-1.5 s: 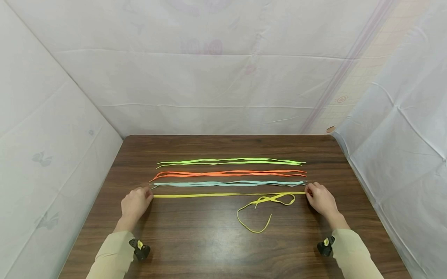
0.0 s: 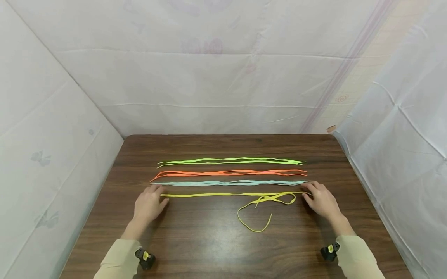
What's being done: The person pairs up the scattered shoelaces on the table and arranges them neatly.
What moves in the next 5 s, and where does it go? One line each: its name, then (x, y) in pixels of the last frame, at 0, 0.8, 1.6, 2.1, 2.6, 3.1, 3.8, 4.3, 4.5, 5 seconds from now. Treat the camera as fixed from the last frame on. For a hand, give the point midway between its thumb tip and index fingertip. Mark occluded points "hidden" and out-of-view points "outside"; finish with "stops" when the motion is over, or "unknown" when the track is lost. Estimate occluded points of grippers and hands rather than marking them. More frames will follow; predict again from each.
yellow shoelace: (269, 199) (269, 199) (269, 199) (269, 199) (269, 199) (267, 200) (257, 206) (247, 199) (244, 203) (237, 199)
left hand: (160, 196) (200, 199) (237, 218) (243, 225) (244, 226) (242, 223) (221, 214) (205, 205) (201, 202) (185, 201)
right hand: (298, 191) (290, 194) (281, 197) (275, 201) (273, 202) (275, 201) (284, 194) (287, 195) (289, 196) (291, 195)

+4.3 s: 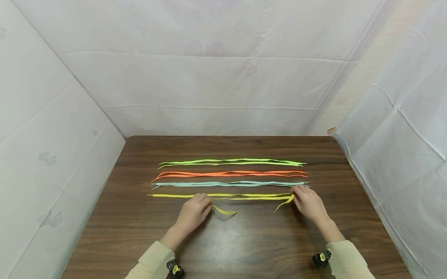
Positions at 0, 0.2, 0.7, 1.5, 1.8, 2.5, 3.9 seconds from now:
yellow shoelace: (248, 199) (245, 204) (238, 200) (233, 198) stops
left hand: (206, 206) (202, 203) (186, 201) (167, 201) (161, 201) (150, 200) (140, 203)
right hand: (288, 195) (289, 197) (292, 196) (297, 195) (299, 195) (303, 198) (305, 195)

